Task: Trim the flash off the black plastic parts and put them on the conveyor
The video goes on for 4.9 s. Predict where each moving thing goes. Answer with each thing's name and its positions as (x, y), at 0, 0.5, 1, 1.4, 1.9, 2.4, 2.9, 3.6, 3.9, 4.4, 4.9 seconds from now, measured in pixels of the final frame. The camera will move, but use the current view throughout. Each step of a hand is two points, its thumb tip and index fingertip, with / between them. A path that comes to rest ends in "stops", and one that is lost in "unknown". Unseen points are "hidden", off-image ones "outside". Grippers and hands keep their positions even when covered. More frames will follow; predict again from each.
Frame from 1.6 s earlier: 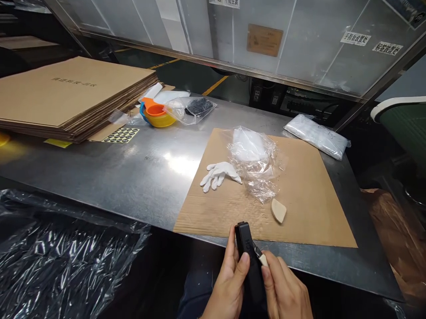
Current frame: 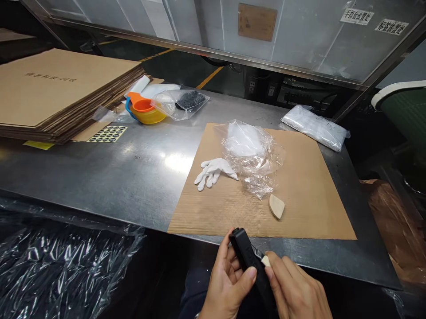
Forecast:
black plastic housing: (253, 267) (253, 269) (254, 272) (255, 272) (254, 271) (256, 277) (256, 278) (254, 278) (256, 280) (262, 292) (257, 273)
cream utility knife: (266, 261) (270, 254) (265, 258) (265, 258) (272, 245) (275, 245) (278, 251) (285, 261) (283, 260) (288, 245) (304, 212)
left hand: (252, 264)/(234, 229) (254, 266)/(236, 234) (254, 271)/(237, 234) (255, 272)/(238, 235) (255, 274)/(239, 237) (261, 286)/(248, 240) (258, 290)/(248, 239) (256, 287)/(246, 238) (259, 291)/(254, 239) (262, 310)/(270, 253) (255, 264)/(237, 230)
right hand: (270, 272)/(264, 256) (276, 264)/(268, 249) (270, 270)/(262, 252) (270, 270)/(263, 252) (277, 252)/(270, 243) (259, 249)/(259, 256) (259, 252)/(254, 251) (266, 257)/(261, 260) (263, 259)/(258, 256) (270, 245)/(266, 250) (302, 213)/(301, 209)

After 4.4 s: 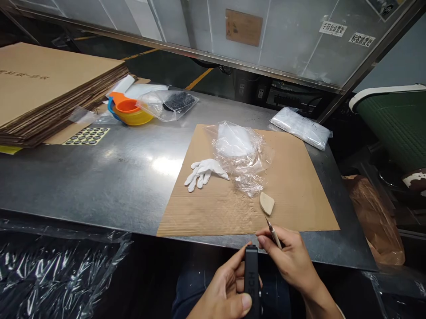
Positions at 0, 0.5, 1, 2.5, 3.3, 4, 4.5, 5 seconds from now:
black plastic housing: (252, 282) (249, 265) (245, 243) (267, 276) (256, 249) (241, 227) (231, 213) (231, 213)
cream utility knife: (275, 236) (292, 207) (295, 220) stops
small clear plastic bag: hidden hidden hidden hidden hidden (246, 174) (237, 172) (225, 179)
left hand: (251, 296)/(259, 247) (245, 257)/(228, 227) (223, 233)/(221, 229) outside/(228, 285) (231, 261)/(237, 247) unknown
right hand: (259, 238)/(255, 244) (290, 208)/(289, 204) (256, 254)/(255, 229) (282, 272)/(270, 256) (256, 214)/(253, 213) (240, 164)/(241, 161) (233, 165)/(239, 177) (229, 178)/(240, 186)

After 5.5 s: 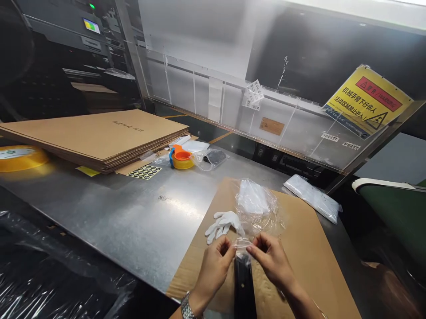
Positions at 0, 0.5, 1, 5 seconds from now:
black plastic housing: (244, 288) (244, 289) outside hidden
small clear plastic bag: (242, 247) (222, 255) (226, 267) hidden
left hand: (238, 242)/(236, 253) (210, 254)/(216, 253) (217, 275)/(221, 273) unknown
right hand: (247, 248)/(253, 256) (250, 287)/(253, 292) outside (351, 268)/(344, 249)

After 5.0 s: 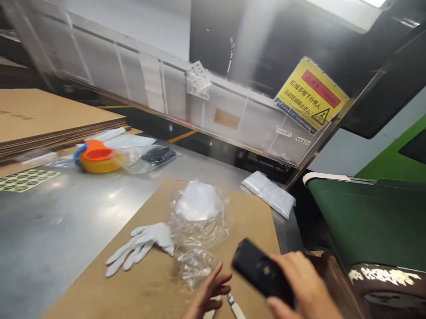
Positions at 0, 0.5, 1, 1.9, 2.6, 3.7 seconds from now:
black plastic housing: (264, 273) outside outside outside outside outside
beige wedge-shaped block: (212, 309) (189, 310) outside outside outside hidden
right hand: (273, 284)/(272, 259) (194, 314)/(199, 292) outside outside outside unknown

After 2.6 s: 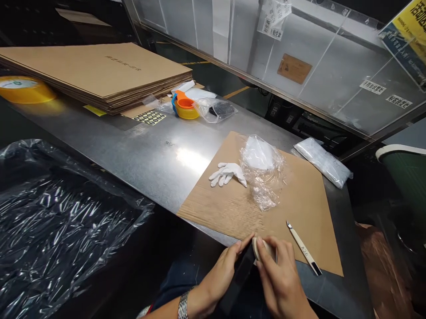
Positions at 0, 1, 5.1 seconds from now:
black plastic housing: (241, 276) (226, 246) (206, 235)
beige wedge-shaped block: (256, 249) hidden (275, 226)
left hand: (241, 241)/(254, 236) (230, 219)/(240, 233) (185, 225)/(187, 203)

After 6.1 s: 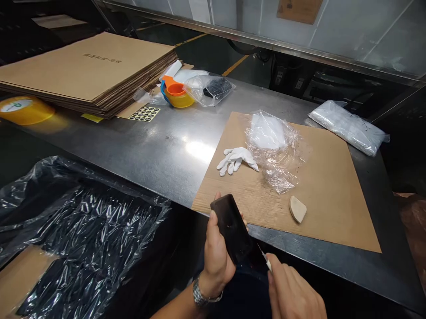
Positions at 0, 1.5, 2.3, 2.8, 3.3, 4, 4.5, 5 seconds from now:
black plastic housing: (232, 229) (238, 234) (245, 238) (250, 240) (259, 252) (263, 275) (260, 260) (264, 256)
cream utility knife: (268, 263) (271, 270) (268, 271) (291, 264) (265, 264) (287, 236) (296, 246) (292, 223)
left hand: (215, 210)/(218, 197) (224, 210)/(228, 198) unknown
right hand: (275, 275)/(268, 254) (276, 277)/(272, 262) (268, 270)/(274, 286) (275, 272)/(274, 266) (251, 280)/(267, 277) (271, 246)/(274, 226) (272, 259)/(276, 230) (277, 222)/(271, 220)

